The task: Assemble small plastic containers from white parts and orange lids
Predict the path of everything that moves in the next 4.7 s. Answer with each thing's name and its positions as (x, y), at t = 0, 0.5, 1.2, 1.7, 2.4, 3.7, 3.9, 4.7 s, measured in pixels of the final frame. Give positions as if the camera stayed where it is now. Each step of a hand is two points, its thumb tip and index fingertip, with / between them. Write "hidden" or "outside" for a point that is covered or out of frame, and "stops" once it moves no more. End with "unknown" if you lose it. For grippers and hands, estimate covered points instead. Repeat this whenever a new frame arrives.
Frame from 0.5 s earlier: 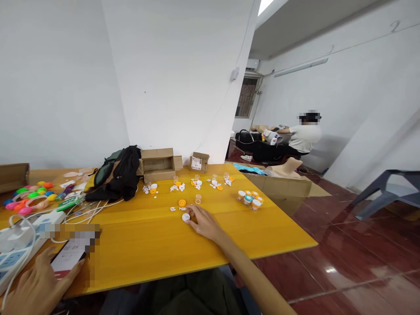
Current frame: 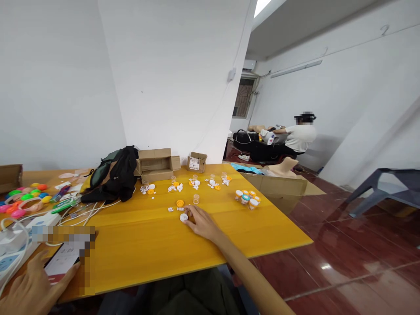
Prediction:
right hand: (186, 222)/(182, 212) (186, 222)/(182, 212) (188, 213)/(186, 206) (193, 209)/(188, 208) stops

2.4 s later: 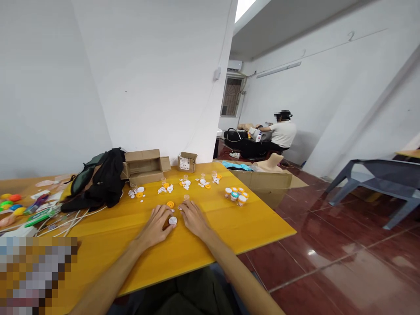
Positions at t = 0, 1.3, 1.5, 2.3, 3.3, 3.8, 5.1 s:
orange plastic lid: (170, 205) (170, 205) (170, 205) (170, 205) (170, 205) hidden (178, 211)
left hand: (173, 223)/(174, 220) (171, 222)/(171, 227) (171, 221)/(170, 227) (171, 221)/(170, 227) (171, 220)/(170, 227) (170, 222)/(169, 227) (172, 229)/(172, 223)
right hand: (184, 212)/(177, 211) (183, 213)/(178, 211) (183, 212)/(178, 211) (183, 212)/(178, 211) (182, 211)/(176, 208) (170, 207)/(167, 209) (179, 206)/(182, 214)

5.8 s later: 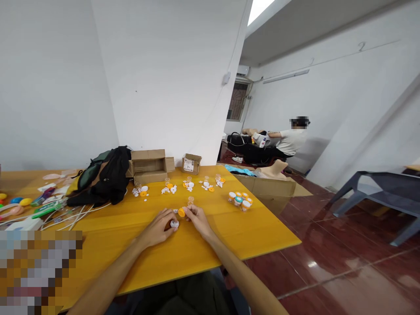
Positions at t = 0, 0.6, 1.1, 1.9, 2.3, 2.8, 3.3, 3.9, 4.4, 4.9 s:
orange plastic lid: (182, 213) (181, 213) (180, 215) (179, 215) (176, 218) stops
left hand: (175, 227)/(175, 228) (176, 227)/(176, 228) (177, 228)/(176, 225) (176, 227)/(174, 217) stops
right hand: (183, 208)/(185, 216) (182, 208)/(185, 217) (181, 209)/(183, 218) (179, 213)/(179, 217) (176, 218)/(175, 223) (175, 221)/(170, 221) (176, 222)/(168, 217) (178, 222)/(167, 225) stops

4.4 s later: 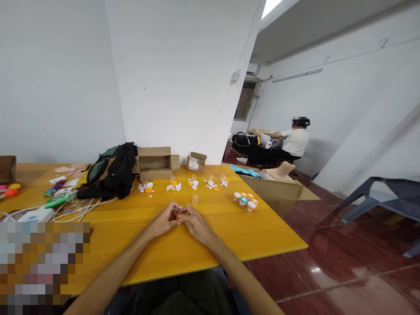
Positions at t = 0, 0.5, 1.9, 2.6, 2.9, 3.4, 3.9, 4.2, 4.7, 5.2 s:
left hand: (182, 222)/(179, 214) (183, 222)/(179, 214) (183, 221)/(181, 217) (182, 219)/(183, 215) (181, 215)/(183, 207) stops
right hand: (182, 219)/(172, 222) (181, 219)/(171, 220) (180, 218)/(173, 219) (179, 216)/(179, 215) (183, 211)/(183, 210) stops

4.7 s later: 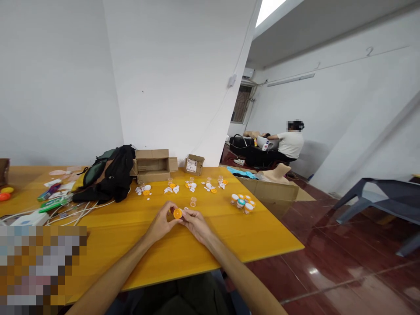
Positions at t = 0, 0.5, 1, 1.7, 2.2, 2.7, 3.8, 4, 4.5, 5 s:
right hand: (182, 214)/(179, 215) (182, 213)/(180, 214) (181, 214)/(179, 214) (181, 214)/(179, 214) (182, 214)/(178, 214) (180, 214)/(178, 213) (181, 213)/(177, 220) (181, 213)/(178, 222) (181, 213)/(180, 224) (182, 212)/(183, 224)

